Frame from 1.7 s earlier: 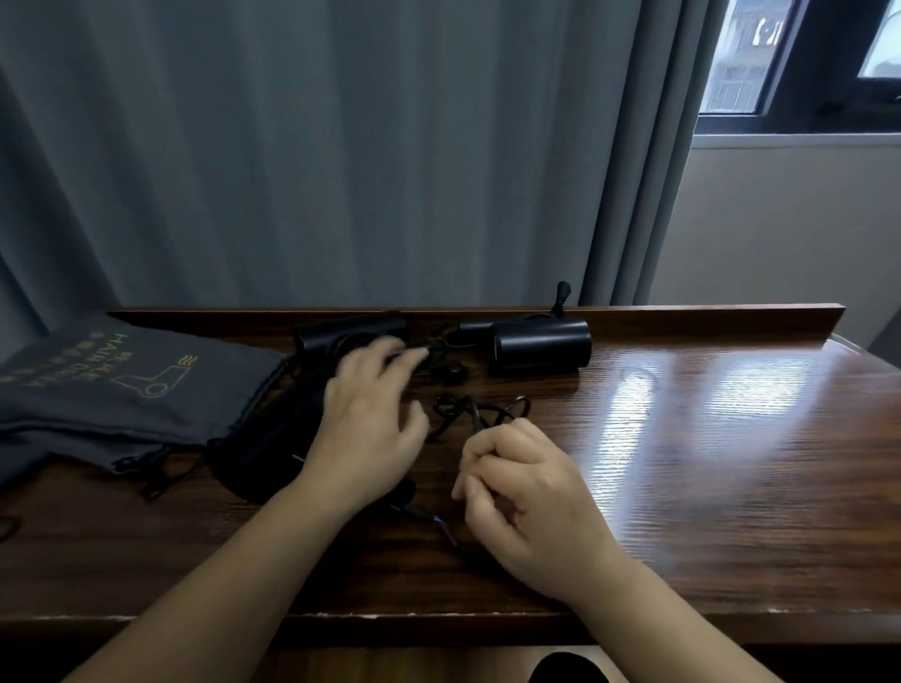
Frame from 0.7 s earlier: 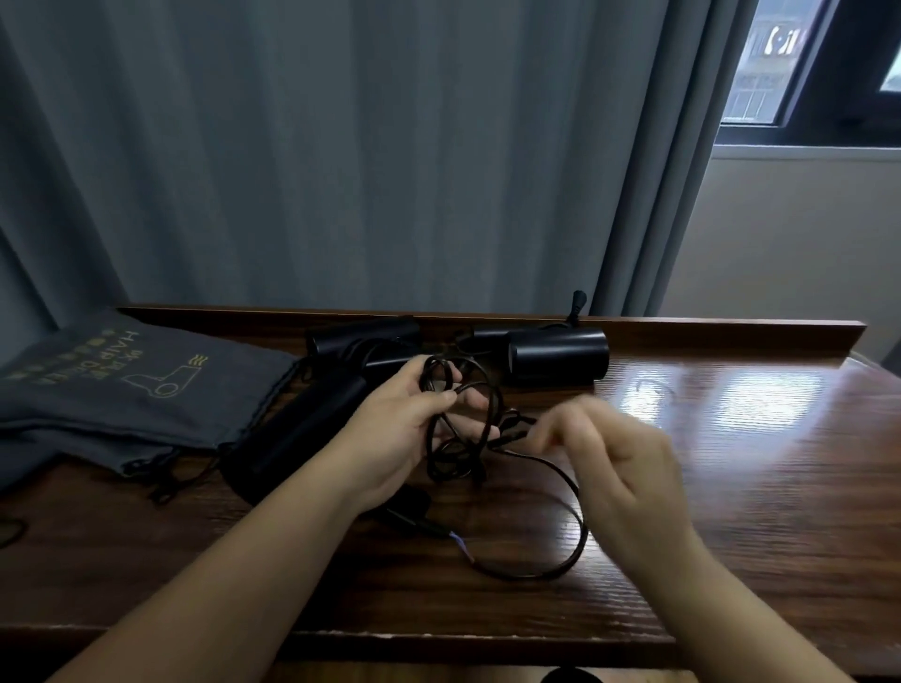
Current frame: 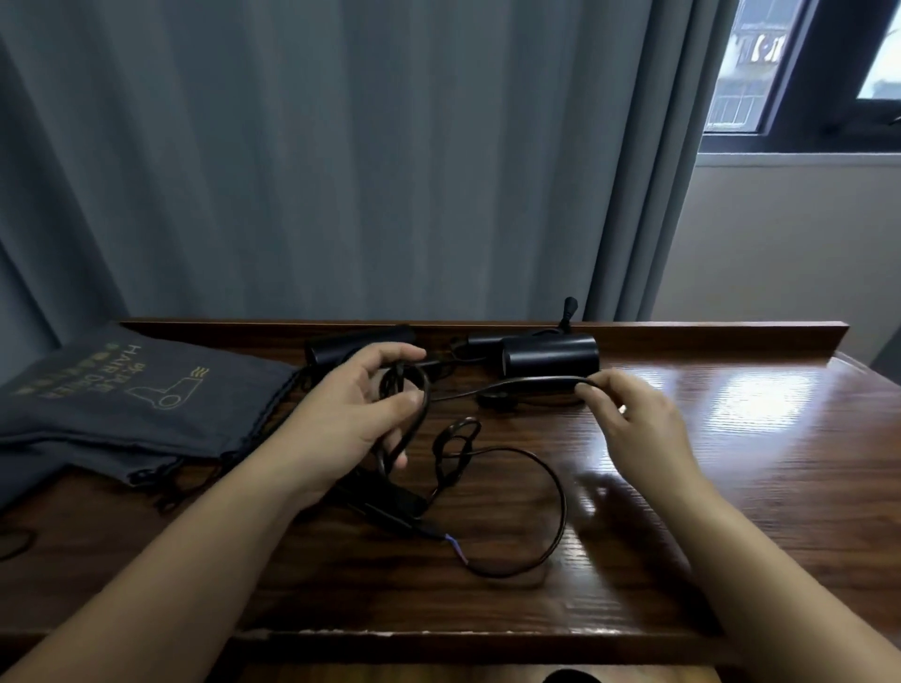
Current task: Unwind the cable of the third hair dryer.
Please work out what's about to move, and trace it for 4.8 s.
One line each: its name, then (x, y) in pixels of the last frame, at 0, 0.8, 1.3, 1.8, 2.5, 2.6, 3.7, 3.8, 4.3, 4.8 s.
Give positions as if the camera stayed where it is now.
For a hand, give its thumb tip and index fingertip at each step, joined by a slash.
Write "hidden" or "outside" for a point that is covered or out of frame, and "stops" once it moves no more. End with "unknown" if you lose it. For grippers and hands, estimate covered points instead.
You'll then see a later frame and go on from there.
black hair dryer power cord: (458, 437) (472, 462) (482, 484) (526, 471) (512, 501) (511, 489) (543, 438) (533, 428) (526, 449) (496, 442)
left hand: (419, 395)/(428, 355) (462, 436)/(459, 409) (480, 424)/(497, 410) (376, 383)/(383, 338) (469, 464)/(503, 412) (472, 465)/(493, 425) (563, 450)/(540, 379) (564, 461)/(549, 401) (487, 415)/(491, 420) (439, 410)/(435, 423)
right hand: (580, 385)/(579, 394) (539, 420)/(517, 416) (478, 440)/(493, 428) (546, 424)/(539, 448) (503, 440)/(495, 452) (510, 433)/(499, 447) (560, 380)/(528, 381) (552, 377)/(522, 371) (559, 393)/(555, 416) (609, 391)/(599, 383)

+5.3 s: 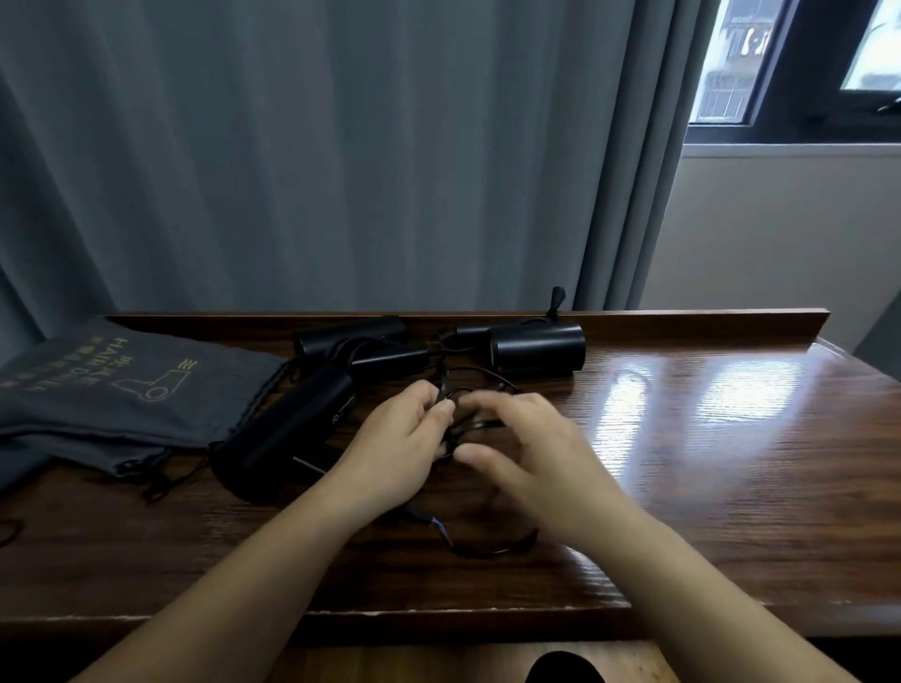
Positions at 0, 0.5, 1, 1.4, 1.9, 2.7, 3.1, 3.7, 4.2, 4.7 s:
black hair dryer power cord: (458, 430) (472, 423) (479, 436) (453, 428) (440, 432) (460, 432) (457, 396) (490, 429) (487, 437) (480, 433)
left hand: (449, 398)/(450, 425) (435, 394)/(443, 419) (471, 426)/(482, 442) (390, 382)/(411, 402) (369, 385)/(407, 389) (378, 399)/(382, 393) (372, 359)/(356, 382) (447, 373)/(459, 392) (474, 381)/(481, 393) (428, 362)/(442, 349)
right hand: (455, 450)/(451, 408) (584, 351)/(572, 358) (492, 437)/(496, 423) (624, 340)/(619, 364) (591, 375)/(573, 367) (476, 429)/(467, 392) (499, 400)/(505, 401) (517, 376)/(511, 368) (511, 372)/(509, 359) (509, 385)/(501, 385)

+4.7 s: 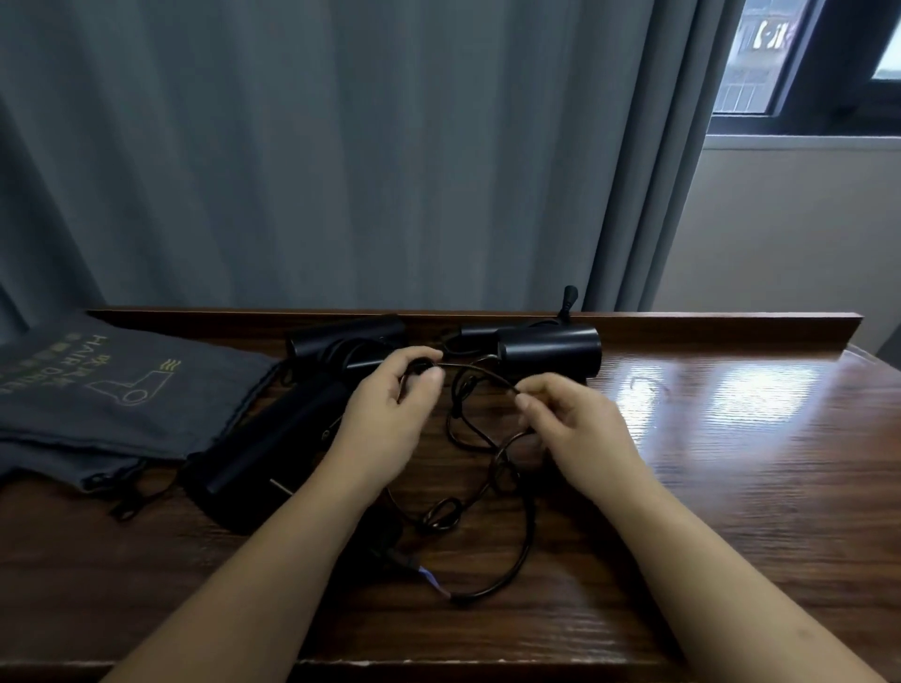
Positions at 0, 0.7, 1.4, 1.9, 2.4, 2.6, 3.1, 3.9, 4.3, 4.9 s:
black hair dryer power cord: (486, 451) (475, 478) (473, 451) (477, 442) (478, 450) (478, 481) (473, 454) (478, 439) (498, 468) (499, 457)
left hand: (429, 371)/(445, 356) (502, 449)/(488, 397) (454, 388)/(429, 352) (452, 383)/(424, 352) (480, 398)/(449, 368) (508, 447)/(487, 393) (392, 345)/(361, 340) (460, 375)/(436, 341) (531, 415)/(505, 366) (492, 384)/(483, 363)
right hand: (518, 397)/(510, 396) (498, 418)/(489, 406) (499, 445)/(497, 423) (554, 370)/(558, 365) (522, 396)/(517, 406) (496, 419)/(485, 412) (517, 426)/(515, 425) (541, 393)/(519, 378) (503, 414)/(507, 381) (511, 408)/(497, 371)

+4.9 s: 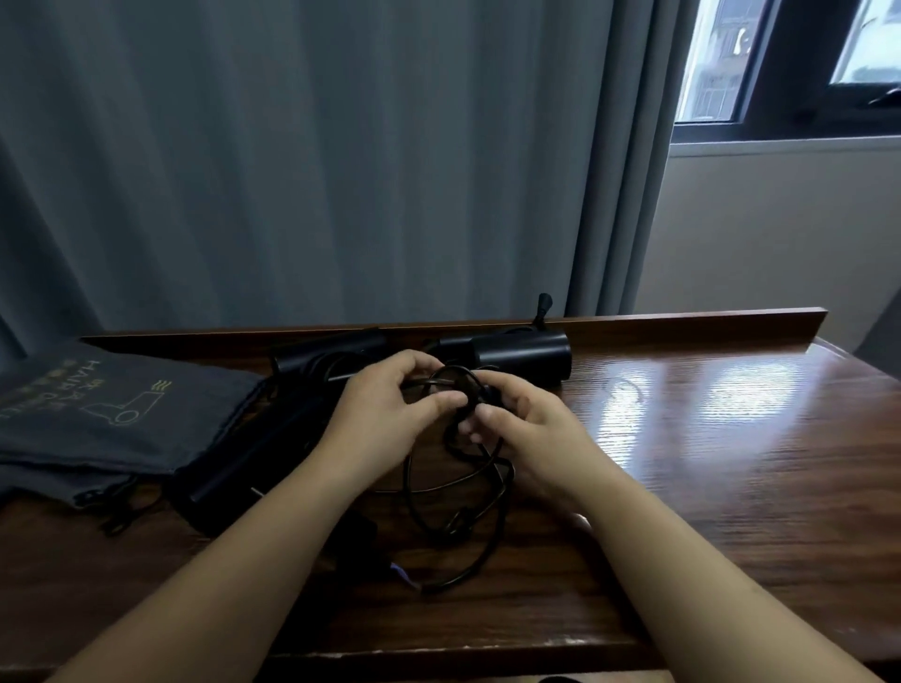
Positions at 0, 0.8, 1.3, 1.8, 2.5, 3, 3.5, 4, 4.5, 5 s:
black hair dryer power cord: (467, 458) (498, 450) (465, 464) (384, 506) (470, 458) (451, 460) (451, 469) (442, 469) (462, 475) (460, 446)
left hand: (457, 389)/(449, 370) (376, 384)/(366, 360) (463, 417)/(481, 413) (319, 382)/(323, 327) (446, 436)/(452, 429) (440, 445)/(447, 472) (422, 428)/(430, 444) (391, 409)/(396, 412) (455, 454)/(451, 444) (373, 424)/(383, 419)
right hand: (478, 411)/(464, 376) (572, 344)/(559, 338) (456, 340)/(433, 324) (420, 519)/(408, 504) (473, 425)/(465, 453) (435, 475)/(444, 466) (425, 505)/(463, 480) (452, 535)/(443, 538) (470, 429)/(456, 454) (459, 485)/(460, 484)

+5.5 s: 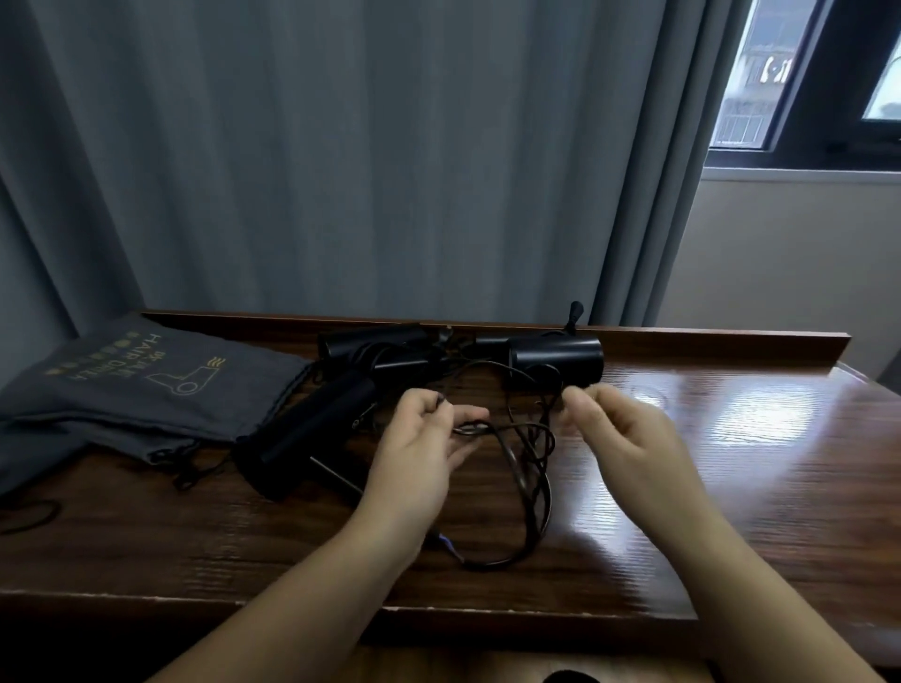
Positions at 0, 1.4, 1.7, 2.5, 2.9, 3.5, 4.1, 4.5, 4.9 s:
black hair dryer power cord: (524, 444) (572, 465) (578, 491) (538, 483) (509, 471) (544, 443) (551, 397) (566, 407) (519, 388)
left hand: (442, 400)/(462, 401) (456, 394)/(477, 421) (494, 428)/(488, 455) (374, 343)/(387, 352) (378, 338)/(382, 352) (438, 359)/(453, 355) (472, 418)/(440, 361) (518, 451)/(534, 397) (478, 369)/(471, 370)
right hand: (569, 384)/(557, 427) (637, 321)/(635, 386) (604, 420)/(597, 346) (671, 362)/(663, 363) (614, 377)/(597, 356) (459, 486)/(455, 474) (695, 305)/(673, 287) (688, 317)/(656, 298) (623, 358)/(598, 356)

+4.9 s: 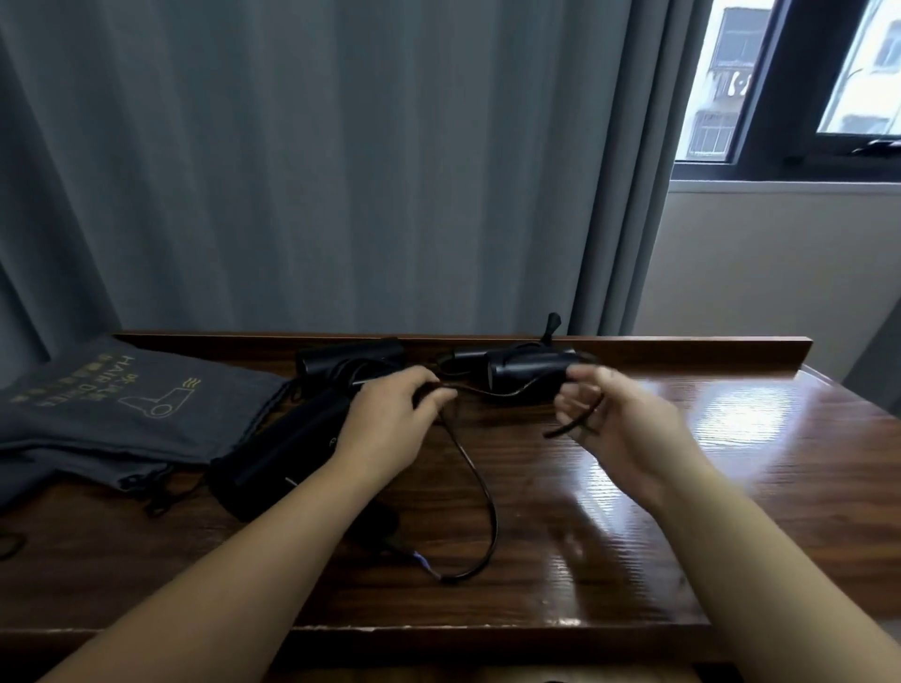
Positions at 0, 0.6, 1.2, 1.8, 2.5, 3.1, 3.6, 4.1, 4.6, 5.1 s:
black hair dryer power cord: (493, 401) (498, 434) (489, 440) (505, 434) (487, 429) (478, 431) (483, 453) stops
left hand: (451, 383)/(446, 385) (492, 406)/(483, 347) (462, 386)/(461, 340) (447, 416)/(483, 382) (466, 424)/(476, 414) (449, 410)/(457, 410) (473, 434)/(480, 421) (457, 436)/(490, 389) (414, 396)/(425, 400) (432, 395)/(446, 392)
right hand: (592, 369)/(568, 367) (502, 386)/(479, 396) (546, 373)/(515, 391) (530, 393)/(514, 398) (505, 422)/(488, 410) (503, 430)/(494, 452) (501, 446)/(498, 464) (501, 440)/(508, 465) (520, 428)/(525, 458) (501, 419)/(488, 450)

